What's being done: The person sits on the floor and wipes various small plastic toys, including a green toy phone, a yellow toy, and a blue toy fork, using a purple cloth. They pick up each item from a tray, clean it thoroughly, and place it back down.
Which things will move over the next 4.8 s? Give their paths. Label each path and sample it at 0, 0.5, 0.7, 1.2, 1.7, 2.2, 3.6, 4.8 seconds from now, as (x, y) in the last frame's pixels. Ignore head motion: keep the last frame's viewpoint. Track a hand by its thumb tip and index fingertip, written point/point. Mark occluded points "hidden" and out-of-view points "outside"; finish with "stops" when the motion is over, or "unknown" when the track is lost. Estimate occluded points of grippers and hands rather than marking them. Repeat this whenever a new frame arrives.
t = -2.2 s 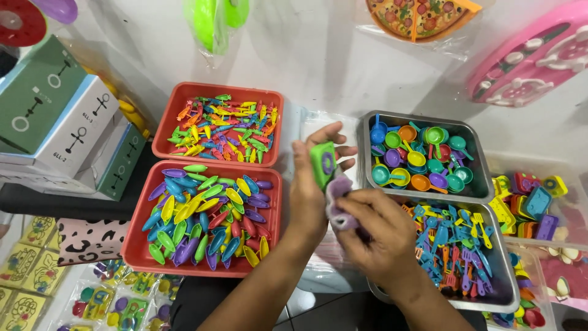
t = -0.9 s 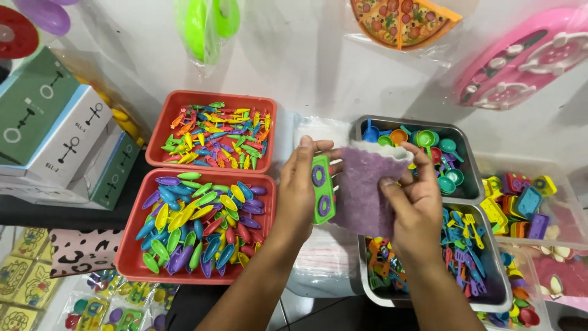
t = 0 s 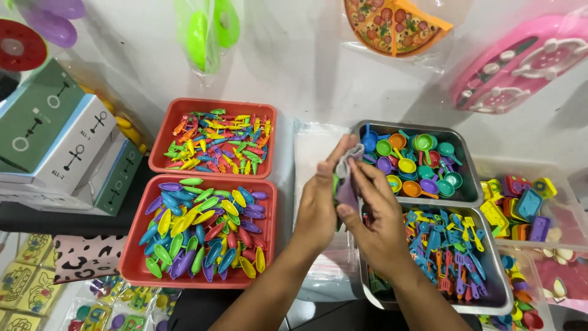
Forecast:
green toy stove with purple burners: (335, 187) (337, 200) (316, 195) (342, 217) (313, 198) (299, 190) (341, 222) (348, 177)
purple cloth: (347, 179) (350, 176) (336, 192) (360, 179) (336, 198) (330, 204) (361, 179) (365, 187)
left hand: (320, 167)/(347, 138) (315, 169)/(340, 144) (282, 151)/(321, 138) (323, 164)/(366, 161) (280, 149)/(323, 141) (253, 154)/(294, 142) (346, 176)/(357, 182) (334, 170)/(348, 154)
right hand: (339, 206)/(345, 163) (352, 189)/(346, 175) (340, 208)/(332, 192) (359, 197)/(356, 180) (339, 221)/(327, 206) (319, 233)/(319, 203) (346, 215)/(339, 208) (365, 200)/(361, 177)

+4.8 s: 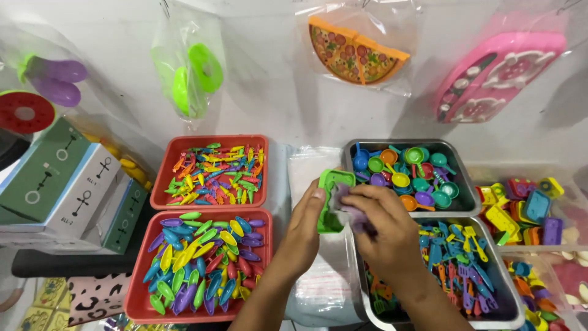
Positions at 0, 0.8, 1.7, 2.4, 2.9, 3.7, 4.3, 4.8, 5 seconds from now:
green toy stove with purple burners: (334, 200) (331, 201) (336, 209) (339, 213) (340, 212) (339, 211) (329, 207) (337, 198) (339, 199)
purple cloth: (350, 208) (345, 220) (347, 224) (352, 220) (346, 226) (353, 222) (368, 225) (333, 227) (339, 230)
left hand: (317, 195)/(333, 177) (314, 201)/(334, 174) (323, 204)/(340, 184) (326, 205)/(345, 186) (327, 206)/(345, 189) (327, 204)/(344, 185) (308, 195)/(327, 175) (318, 205)/(337, 183) (321, 206)/(341, 188)
right hand: (352, 221)/(344, 199) (349, 226)/(341, 208) (346, 223)/(344, 200) (358, 226)/(344, 205) (350, 228)/(339, 209) (354, 226)/(346, 205) (365, 217)/(355, 204) (339, 231)/(329, 213) (337, 230)/(333, 215)

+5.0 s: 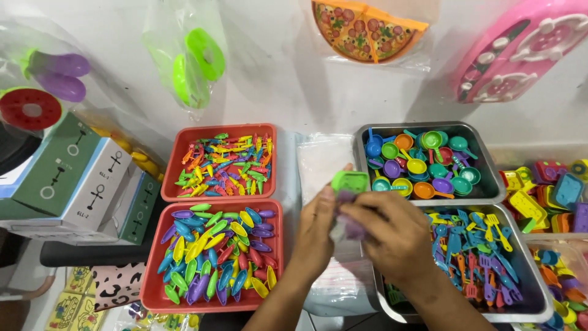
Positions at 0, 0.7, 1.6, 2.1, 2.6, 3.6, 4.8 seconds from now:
green toy stove with purple burners: (349, 186) (338, 195) (340, 188) (335, 192) (332, 189) (326, 190) (323, 189)
purple cloth: (349, 219) (351, 208) (337, 225) (339, 236) (342, 220) (344, 207) (342, 221)
left hand: (330, 193)/(351, 174) (320, 190)/(340, 165) (318, 187)/(339, 164) (313, 190)/(341, 170) (308, 185)/(334, 157) (309, 186)/(332, 158) (300, 186)/(324, 156)
right hand: (347, 218)/(343, 203) (353, 214)/(347, 190) (341, 231)/(333, 215) (333, 249)/(330, 230) (344, 226)/(332, 212) (355, 216)/(337, 192) (347, 233)/(329, 213)

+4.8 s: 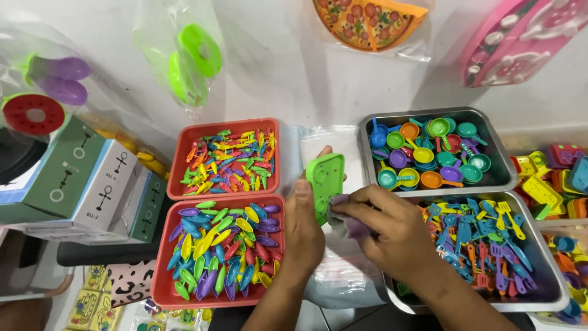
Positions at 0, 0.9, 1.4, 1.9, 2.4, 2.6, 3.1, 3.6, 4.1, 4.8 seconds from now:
green toy stove with purple burners: (325, 186) (324, 187) (330, 188) (327, 187) (329, 184) (316, 175) (324, 175) hidden hidden hidden
purple cloth: (346, 217) (344, 227) (350, 213) (389, 204) (382, 186) (338, 207) (350, 208) (349, 206) (375, 189) (364, 190)
left hand: (301, 183)/(326, 151) (298, 187)/(324, 154) (305, 186)/(331, 155) (315, 181)/(328, 153) (340, 196)/(321, 156) (294, 180)/(314, 142) (308, 184)/(328, 149) (336, 195)/(356, 176) (333, 190)/(360, 177) (331, 194)/(362, 177)
right hand: (352, 229)/(333, 209) (353, 238)/(329, 216) (354, 223)/(340, 202) (383, 200)/(376, 180) (385, 201)/(374, 164) (341, 235)/(321, 190) (360, 241)/(333, 200) (366, 227)/(339, 185) (393, 206)/(375, 165) (382, 209)/(357, 176)

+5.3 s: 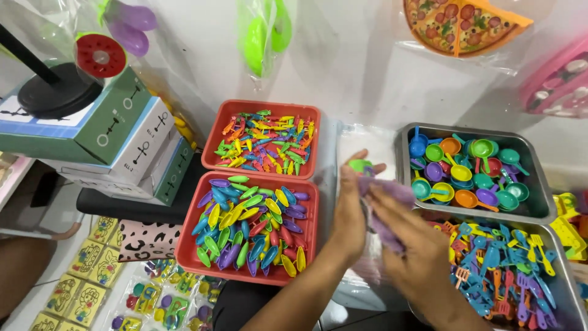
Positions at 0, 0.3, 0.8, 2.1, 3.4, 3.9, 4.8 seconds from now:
green toy stove with purple burners: (360, 168) (354, 166) (347, 177) hidden hidden (361, 192) (354, 171)
purple cloth: (386, 210) (374, 204) (386, 214) (451, 202) (421, 172) (508, 184) (378, 197)
left hand: (343, 173)/(366, 148) (336, 171)/(359, 147) (347, 162)/(362, 145) (467, 207)/(446, 185) (422, 225)/(426, 181) (383, 222)/(373, 177) (374, 184)/(382, 172)
right hand: (386, 237)/(370, 197) (378, 237)/(362, 193) (400, 251)/(374, 203) (453, 204)/(446, 179) (426, 185)/(423, 176) (560, 164)/(559, 162) outside

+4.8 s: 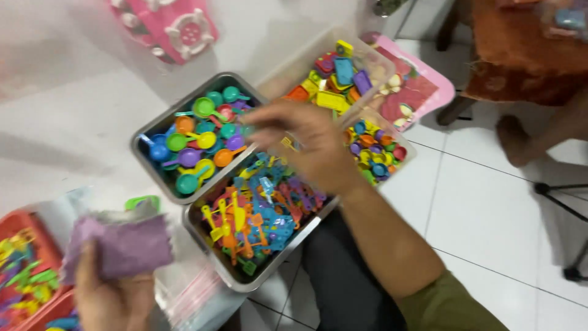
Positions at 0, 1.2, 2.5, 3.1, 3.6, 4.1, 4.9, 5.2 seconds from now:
purple cloth: (119, 246) (103, 251) (91, 265) (67, 261) (65, 275) (76, 280) (84, 274) (73, 282)
small yellow toy cup: hidden (384, 93) (81, 277) (61, 301) (70, 272) (68, 270) (81, 279) (85, 277)
left hand: (91, 247)/(103, 220) (90, 257)/(85, 243) (66, 277)/(104, 259) (49, 288)/(94, 260) (49, 284)/(109, 288) (34, 293)/(80, 249) (41, 291)/(85, 247) (26, 300)/(95, 257)
right hand: (256, 146)/(248, 119) (383, 91)/(382, 84) (97, 289)/(66, 276) (78, 316)/(40, 298) (79, 284)/(45, 262) (78, 286)/(53, 263) (81, 306)/(72, 265) (83, 306)/(79, 262)

